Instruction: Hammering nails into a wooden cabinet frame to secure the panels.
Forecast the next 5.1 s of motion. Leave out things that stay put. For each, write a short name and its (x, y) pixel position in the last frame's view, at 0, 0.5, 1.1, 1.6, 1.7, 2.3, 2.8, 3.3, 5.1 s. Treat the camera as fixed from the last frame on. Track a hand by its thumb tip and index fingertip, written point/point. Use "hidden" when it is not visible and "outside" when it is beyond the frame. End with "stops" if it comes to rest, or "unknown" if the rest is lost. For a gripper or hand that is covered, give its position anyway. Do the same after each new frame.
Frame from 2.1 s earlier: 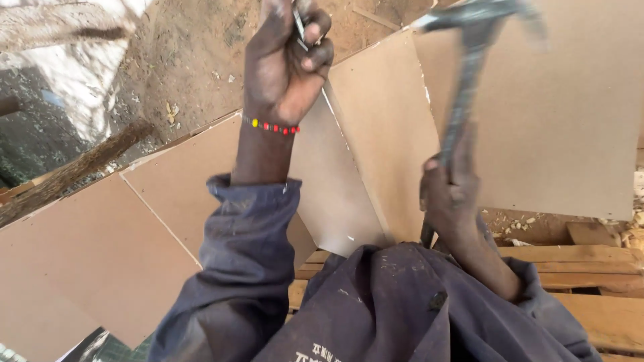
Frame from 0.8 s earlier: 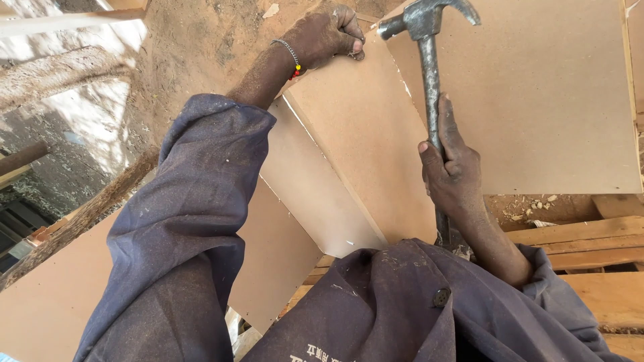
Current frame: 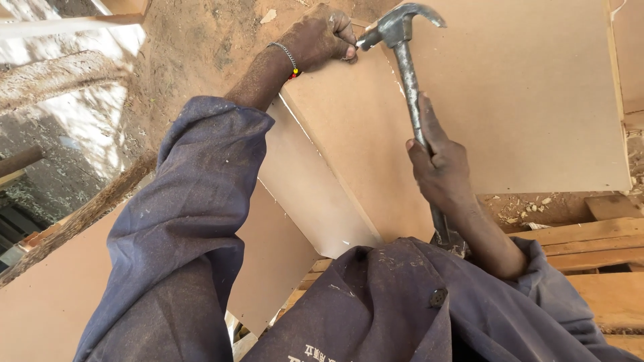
metal claw hammer: (412, 90) (435, 82) (399, 87) (425, 87) (397, 89) (397, 107) (411, 168) (422, 208) (419, 233)
handful of small nails: (351, 45) (305, 36) (228, 21) (247, 131) (257, 131) (289, 189) (386, 195) (400, 241) hidden
left hand: (350, 55)/(350, 50) (324, 46)/(325, 46) (226, 2)/(222, 9) (223, 115)/(229, 104) (234, 123)/(241, 118) (267, 177)/(279, 168) (375, 193)/(373, 191) (396, 238)/(391, 219) (323, 128)/(327, 120)
right hand: (415, 141)/(431, 93) (428, 136)/(452, 91) (410, 136)/(423, 89) (416, 136)/(447, 87) (406, 135)/(415, 89) (405, 148)/(403, 102) (401, 217)/(424, 158) (404, 254)/(440, 204) (409, 275)/(434, 218)

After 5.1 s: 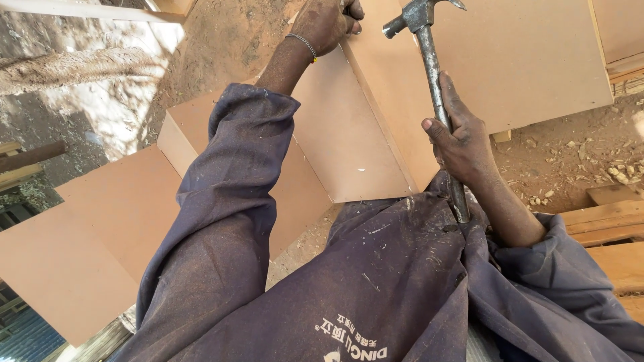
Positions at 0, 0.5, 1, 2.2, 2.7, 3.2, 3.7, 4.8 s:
metal claw hammer: (434, 80) (429, 72) (432, 56) (465, 44) (392, 54) (451, 46) (386, 72) (526, 244)
handful of small nails: hidden hidden hidden hidden (309, 65) (309, 89) (315, 112) hidden
right hand: (424, 117)/(446, 73) (420, 110)/(441, 65) (416, 81)/(444, 32) (430, 74)/(462, 33) (398, 95)/(407, 46) (424, 87)/(437, 55) (387, 103)/(400, 54) (509, 266)/(544, 231)

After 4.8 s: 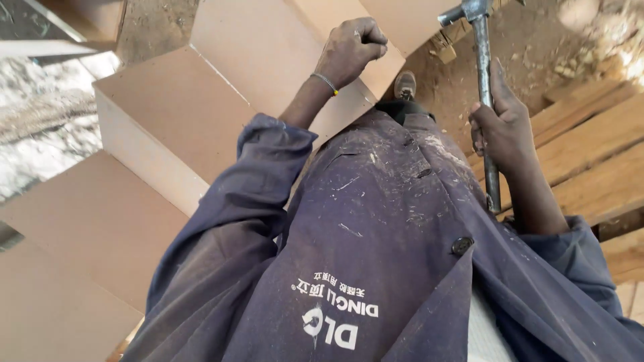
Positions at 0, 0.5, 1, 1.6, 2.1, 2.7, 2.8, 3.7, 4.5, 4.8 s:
metal claw hammer: (483, 76) (491, 131) (449, 132) (432, 121) (470, 122) (472, 116) (436, 116) (421, 108) (468, 103) (511, 102)
left hand: (378, 50)/(377, 48) (385, 77)/(394, 63) (381, 76)/(388, 63) (379, 80)/(386, 66) (383, 69)/(386, 54) (378, 77)/(387, 62) (378, 77)/(387, 62) (353, 96)/(353, 67) stops
right hand: (474, 106)/(495, 58) (475, 163)/(502, 125) (442, 162)/(461, 119) (431, 146)/(452, 103) (457, 135)/(484, 96) (455, 128)/(487, 89) (437, 144)/(457, 97) (432, 145)/(434, 146) (457, 136)/(456, 138) (483, 120)/(479, 111)

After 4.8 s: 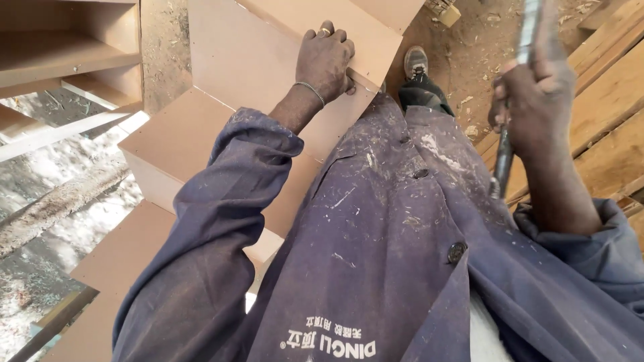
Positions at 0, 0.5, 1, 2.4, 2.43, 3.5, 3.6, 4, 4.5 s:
metal claw hammer: (524, 48) (465, 64) (456, 45) outside outside outside outside outside (345, 5)
left hand: (354, 92)/(344, 59) (355, 90)/(345, 58) (416, 83)/(421, 47) (375, 53)/(372, 58) (369, 47)/(366, 52) (283, 17)/(291, 14) (285, 17)/(292, 14) (292, 17)/(295, 13) (287, 12)/(290, 12)
right hand: (495, 78)/(489, 69) (463, 102)/(488, 76) (432, 96)/(446, 47) (369, 40)/(365, 7) (373, 37)/(369, 7) (365, 22)/outside (365, 11)/outside (363, 25)/outside (343, 31)/outside

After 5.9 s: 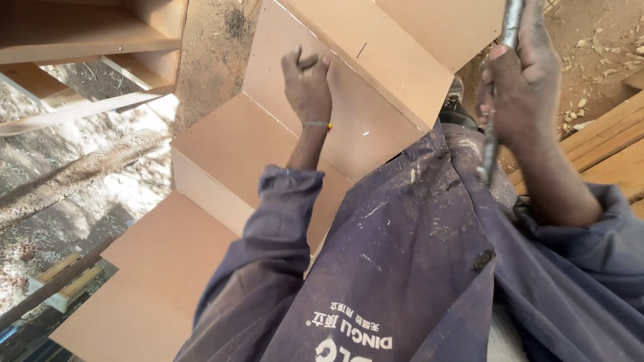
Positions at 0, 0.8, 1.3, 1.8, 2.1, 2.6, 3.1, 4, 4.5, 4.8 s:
metal claw hammer: (509, 40) (476, 46) (498, 46) (400, 85) (448, 56) (413, 82) (437, 74) (599, 77) (588, 105) (549, 127)
handful of small nails: hidden hidden hidden hidden hidden hidden (361, 64) (535, 89) (499, 50) (458, 61)
left hand: (326, 59)/(310, 47) (355, 74)/(315, 79) (352, 76)/(314, 80) (351, 74)/(312, 74) (351, 74)/(313, 78) (351, 79)/(320, 77) (361, 74)/(345, 64) (536, 91)/(524, 96) (497, 57)/(493, 62) (451, 67)/(455, 75)
right hand: (490, 57)/outside (471, 75)/(478, 76) (471, 81)/(495, 54) (422, 117)/(427, 112) (442, 89)/(458, 35) (439, 109)/(437, 111) (443, 105)/(441, 64) (576, 89)/(605, 30) (577, 103)/(599, 80) (530, 159)/(561, 130)

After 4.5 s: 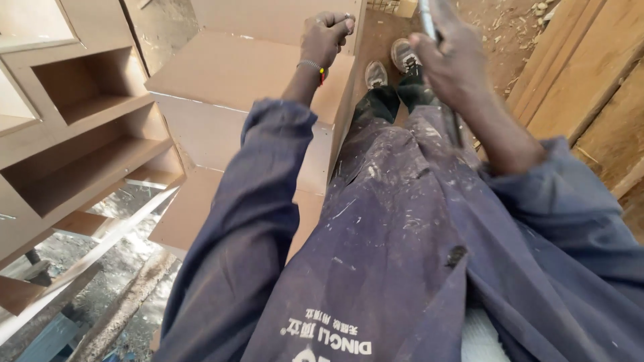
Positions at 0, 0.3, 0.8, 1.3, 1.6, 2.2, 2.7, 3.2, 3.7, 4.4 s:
metal claw hammer: (430, 30) (429, 63) (392, 53) (381, 49) (385, 43) (390, 32) (415, 20) (377, 64) (373, 48) (340, 62)
handful of small nails: (348, 20) (347, 41) (348, 40) (347, 43) (348, 44) hidden hidden hidden hidden hidden
left hand: (351, 27)/(351, 33) (346, 49)/(352, 55) (345, 50)/(351, 51) (352, 52)/(346, 53) (354, 51)/(351, 53) (331, 70)/(323, 91) (325, 69)/(324, 87) (322, 68)/(321, 86) (322, 69)/(328, 87) (324, 76)/(310, 79)
right hand: (415, 35)/(424, 1) (430, 102)/(441, 60) (399, 87)/(402, 54) (388, 78)/(389, 45) (391, 65)/(396, 26) (392, 51)/(393, 58) (387, 66)/(394, 84) (386, 81)/(386, 82) (373, 64)/(368, 32) (438, 114)/(438, 95)

